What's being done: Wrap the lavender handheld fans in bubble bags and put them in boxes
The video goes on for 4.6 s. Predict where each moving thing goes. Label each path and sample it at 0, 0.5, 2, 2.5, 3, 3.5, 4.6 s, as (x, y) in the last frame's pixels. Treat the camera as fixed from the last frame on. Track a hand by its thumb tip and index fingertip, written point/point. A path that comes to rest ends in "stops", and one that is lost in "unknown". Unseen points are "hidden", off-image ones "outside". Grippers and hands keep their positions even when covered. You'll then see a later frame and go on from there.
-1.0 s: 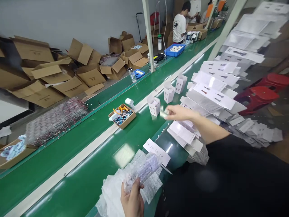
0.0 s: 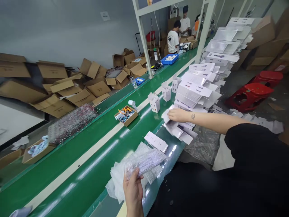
lavender fan in bubble bag: (145, 162) (131, 125) hidden hidden hidden hidden hidden
white product box: (158, 114) (142, 117) (145, 116) (149, 111) stops
stack of flat bubble bags: (122, 178) (122, 178) (122, 178) (134, 176) (138, 173) stops
white product box with loose flap: (156, 142) (156, 142) (156, 142) (156, 142) (156, 142) (152, 143) (156, 147)
left hand: (138, 167)/(133, 165) (127, 128)/(122, 129) (146, 168)/(149, 169) (120, 189)/(109, 196) (129, 183)/(126, 181) (159, 174)/(158, 173) (162, 165)/(163, 163)

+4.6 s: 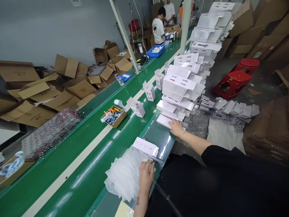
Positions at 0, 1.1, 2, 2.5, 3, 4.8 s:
left hand: (153, 164)/(154, 162) (157, 148)/(158, 148) (145, 162)/(147, 159) outside unknown
right hand: (171, 129)/(168, 123) (191, 119)/(191, 120) (159, 151)/(161, 152) outside/(164, 208) outside unknown

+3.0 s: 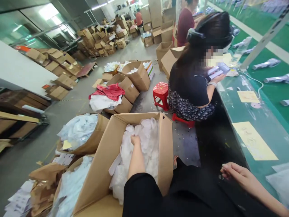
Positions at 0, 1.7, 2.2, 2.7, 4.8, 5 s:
bunch of bubble bags: hidden (147, 141) (133, 148) (141, 158) (182, 182) (175, 190)
left hand: (139, 135)/(137, 132) (136, 147)/(135, 146) (126, 156)/(126, 151) unknown
right hand: (223, 164)/(224, 173) (149, 136)/(149, 132) (141, 145)/(141, 145) (147, 144)/(149, 138) (173, 159)/(168, 149) (171, 176)/(160, 161)

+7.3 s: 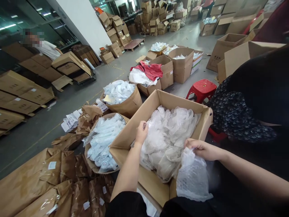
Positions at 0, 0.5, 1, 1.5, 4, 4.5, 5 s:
bunch of bubble bags: (193, 175) (211, 186) (217, 187) (197, 168) hidden hidden (251, 208)
left hand: (148, 125)/(147, 125) (195, 170)/(192, 164) (182, 162)/(181, 157) (147, 131)/(144, 130) (145, 140)/(146, 140) (163, 145)/(163, 142) (192, 170)/(186, 154)
right hand: (191, 153)/(189, 157) (210, 151)/(207, 156) (216, 160)/(211, 163) (195, 148)/(194, 152) unknown

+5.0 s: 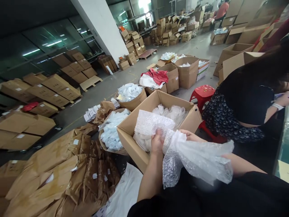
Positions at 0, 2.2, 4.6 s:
bunch of bubble bags: (190, 151) (183, 149) (189, 143)
left hand: (160, 129)/(162, 125) (160, 139)/(160, 137) (167, 127)/(167, 128)
right hand: (178, 138)/(176, 136) (186, 132)/(183, 131) (197, 129)/(192, 124)

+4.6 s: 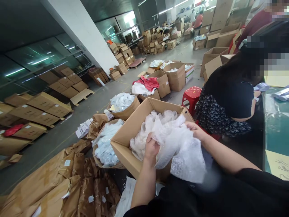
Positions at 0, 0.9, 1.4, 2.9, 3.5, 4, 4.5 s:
bunch of bubble bags: (181, 148) (172, 137) (168, 132) (189, 143) (207, 150) (190, 141) (173, 136)
white paper slip: hidden (157, 122) hidden (115, 115) stops
left hand: (159, 134)/(160, 135) (148, 121)/(148, 120) unknown

